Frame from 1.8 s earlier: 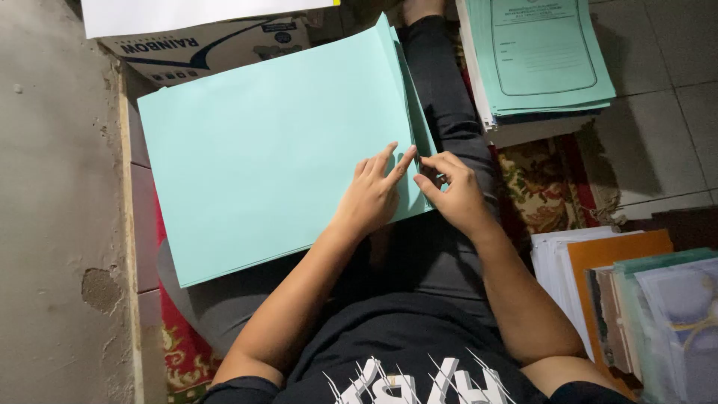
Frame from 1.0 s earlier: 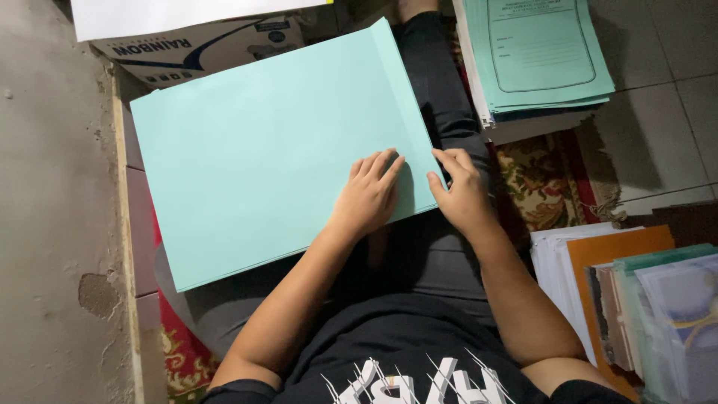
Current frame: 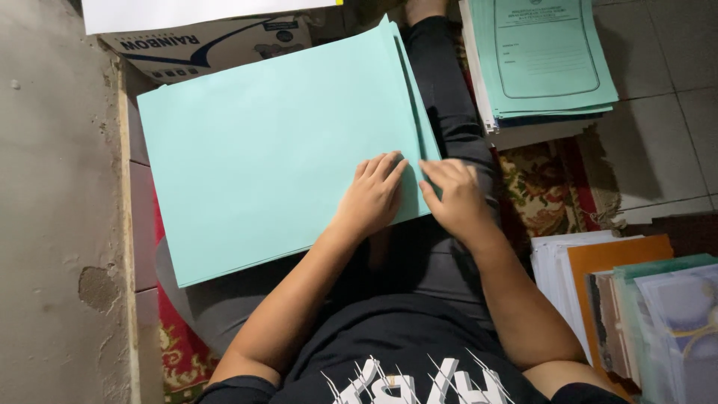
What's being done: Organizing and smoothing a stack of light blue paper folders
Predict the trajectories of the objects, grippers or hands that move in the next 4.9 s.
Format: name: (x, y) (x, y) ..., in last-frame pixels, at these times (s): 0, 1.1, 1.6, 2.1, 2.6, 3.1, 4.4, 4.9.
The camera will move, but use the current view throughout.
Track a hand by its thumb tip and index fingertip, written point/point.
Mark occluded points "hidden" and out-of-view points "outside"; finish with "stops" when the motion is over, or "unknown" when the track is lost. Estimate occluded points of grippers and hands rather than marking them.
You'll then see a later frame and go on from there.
light blue paper folder: (285, 155) (263, 162) (265, 162) (269, 162) (270, 160) (266, 163) stops
left hand: (397, 192)/(406, 163) (379, 121)/(371, 87) (384, 133)/(371, 94) (382, 129)/(371, 91) (380, 129)/(370, 94) (378, 129)/(368, 93) (373, 86)/(366, 55) (395, 177)/(396, 142)
right hand: (420, 185)/(418, 164) (408, 205)/(397, 175) (415, 196)/(397, 166) (392, 107)/(371, 75) (389, 107)/(371, 80) (401, 155)/(385, 126) (400, 159)/(383, 133) (411, 209)/(402, 182)

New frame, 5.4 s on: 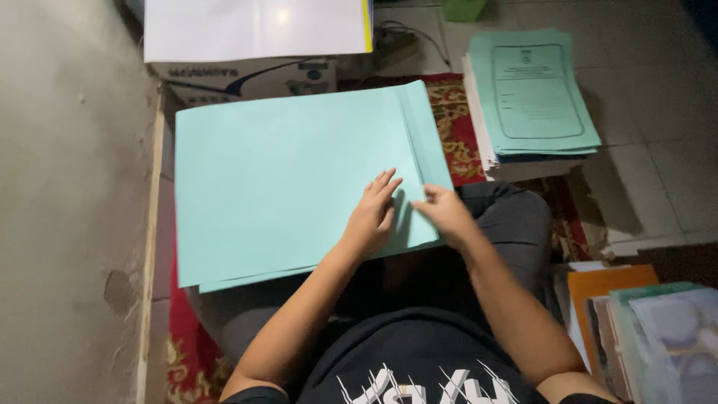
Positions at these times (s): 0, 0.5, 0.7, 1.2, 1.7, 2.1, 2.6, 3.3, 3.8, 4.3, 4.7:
light blue paper folder: (298, 182) (355, 155) (309, 174) (315, 198) (335, 202) (343, 209) (326, 202) (316, 196) (315, 193) (314, 193) (326, 190)
left hand: (389, 209)/(401, 180) (324, 184)/(341, 177) (267, 189)/(292, 191) (282, 226)/(240, 193) (337, 135)/(324, 108) (331, 133)/(319, 111) (296, 134)/(273, 113) (282, 200)/(256, 179) (268, 158)/(235, 139) (267, 157)/(234, 140) (307, 208)/(286, 182)
right hand: (412, 203)/(414, 192) (372, 201)/(365, 182) (375, 224)/(362, 204) (377, 222)/(376, 192) (381, 217)/(371, 186) (328, 129)/(317, 104) (369, 205)/(360, 175) (378, 220)/(374, 190) (308, 130)/(302, 103) (350, 170)/(346, 141) (381, 226)/(377, 195)

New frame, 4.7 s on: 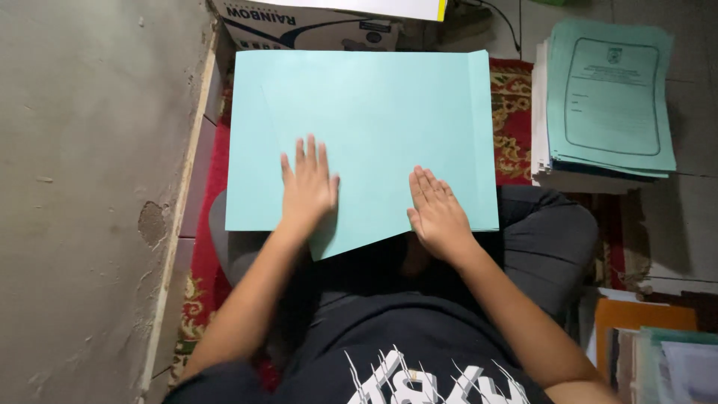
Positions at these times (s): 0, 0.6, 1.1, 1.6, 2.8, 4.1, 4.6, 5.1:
light blue paper folder: (361, 163) (365, 168) (408, 128) (517, 131) (611, 104) stops
light blue paper folder: (443, 112) (443, 112) (443, 112) (443, 112) (369, 134) (361, 138) (349, 132) (328, 132)
left hand: (337, 177)/(321, 146) (354, 224)/(367, 219) outside (557, 393)/outside (446, 193)/(454, 183) (451, 187)/(459, 179) (467, 161)/(481, 150) (439, 136)/(438, 101)
right hand: (409, 211)/(411, 177) (414, 229)/(410, 202) (473, 204)/(462, 190) (522, 192)/(517, 208) (473, 211)/(483, 189) (480, 206)/(490, 189) (442, 200)/(447, 202) (447, 199)/(440, 170)

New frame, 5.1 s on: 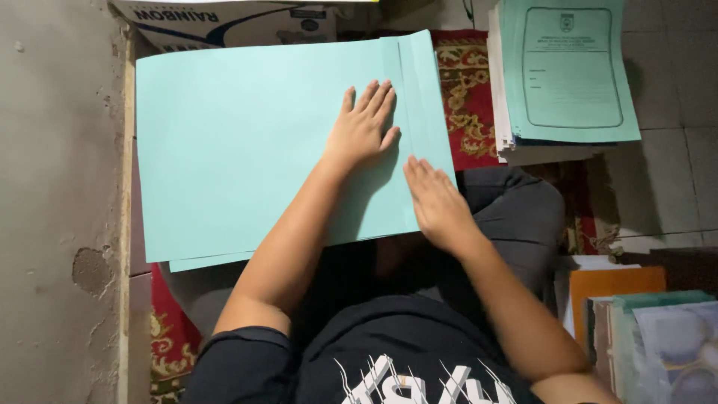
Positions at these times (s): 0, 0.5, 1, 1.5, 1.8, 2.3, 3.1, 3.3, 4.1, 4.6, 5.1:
light blue paper folder: (275, 146) (262, 145) (262, 148) (272, 148) (280, 152) (277, 154) (329, 137) (293, 147) (278, 161) (279, 151) (277, 157)
left hand: (398, 130)/(392, 92) (397, 128)/(389, 88) (392, 130)/(384, 87) (403, 110)/(396, 72) (407, 75)/(400, 45) (395, 194)/(397, 159) (290, 151)/(325, 145) (255, 161)/(258, 177) (362, 145)/(351, 115) (342, 112)/(330, 76) (336, 99)/(323, 74)
right hand: (414, 197)/(404, 167) (410, 191)/(404, 159) (391, 68)/(384, 43) (417, 227)/(411, 195) (417, 238)/(412, 208) (417, 198)/(427, 168) (304, 283)/(306, 215) (338, 294)/(329, 235) (366, 213)/(368, 175) (346, 113)/(340, 81) (348, 123)/(338, 90)

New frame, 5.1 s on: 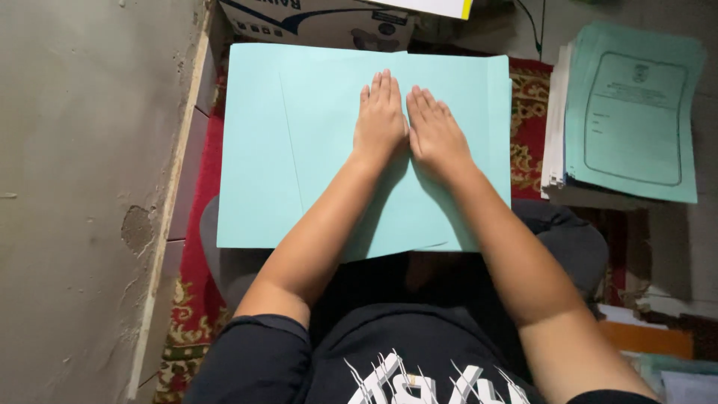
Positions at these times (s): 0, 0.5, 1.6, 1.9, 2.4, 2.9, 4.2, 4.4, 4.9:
light blue paper folder: (342, 151) (364, 152) (373, 149) (367, 150) (369, 150) (373, 157) (705, 137) (662, 127) (660, 124)
light blue paper folder: (256, 146) (256, 146) (256, 146) (256, 146) (256, 146) (256, 146) (256, 146) (256, 146) (363, 144)
left hand: (401, 104)/(393, 77) (316, 83)/(295, 54) (341, 100)/(303, 74) (342, 101)/(306, 71) (326, 91)/(292, 64) (359, 238)/(340, 193) (476, 228)/(496, 197) (481, 244)/(500, 201) (478, 233)/(497, 201)
right hand: (411, 130)/(408, 96) (425, 213)/(432, 176) (409, 146)/(420, 109) (376, 86)/(389, 50) (416, 150)/(423, 113) (421, 207)/(430, 171) (645, 165)/(633, 171) (634, 166)/(616, 173) (498, 219)/(512, 195)

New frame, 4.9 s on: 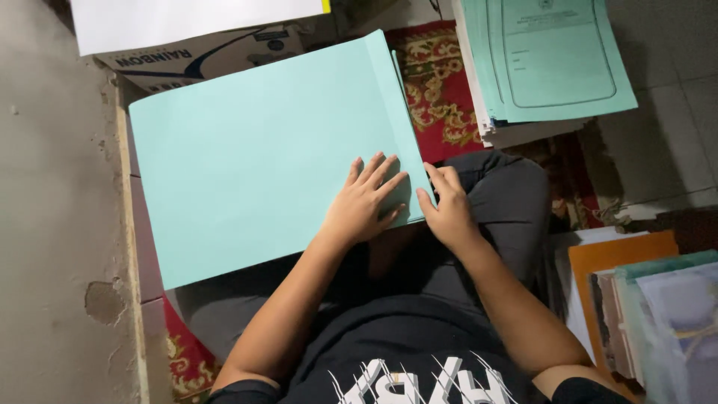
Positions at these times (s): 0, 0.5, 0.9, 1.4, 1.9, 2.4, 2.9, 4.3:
light blue paper folder: (278, 163) (250, 174) (245, 172) (251, 170) (253, 168) (252, 160) (246, 162) (248, 175)
left hand: (402, 210)/(406, 174) (383, 192)/(399, 154) (379, 193)/(396, 154) (381, 193)/(396, 156) (400, 181)/(392, 144) (384, 132)/(372, 96) (380, 128)/(370, 95) (393, 128)/(387, 96)
right hand: (420, 190)/(425, 163) (399, 203)/(398, 180) (401, 203)/(398, 180) (419, 193)/(415, 168) (415, 206)/(406, 180) (396, 126)/(380, 102) (392, 121)/(376, 90) (428, 239)/(416, 210)

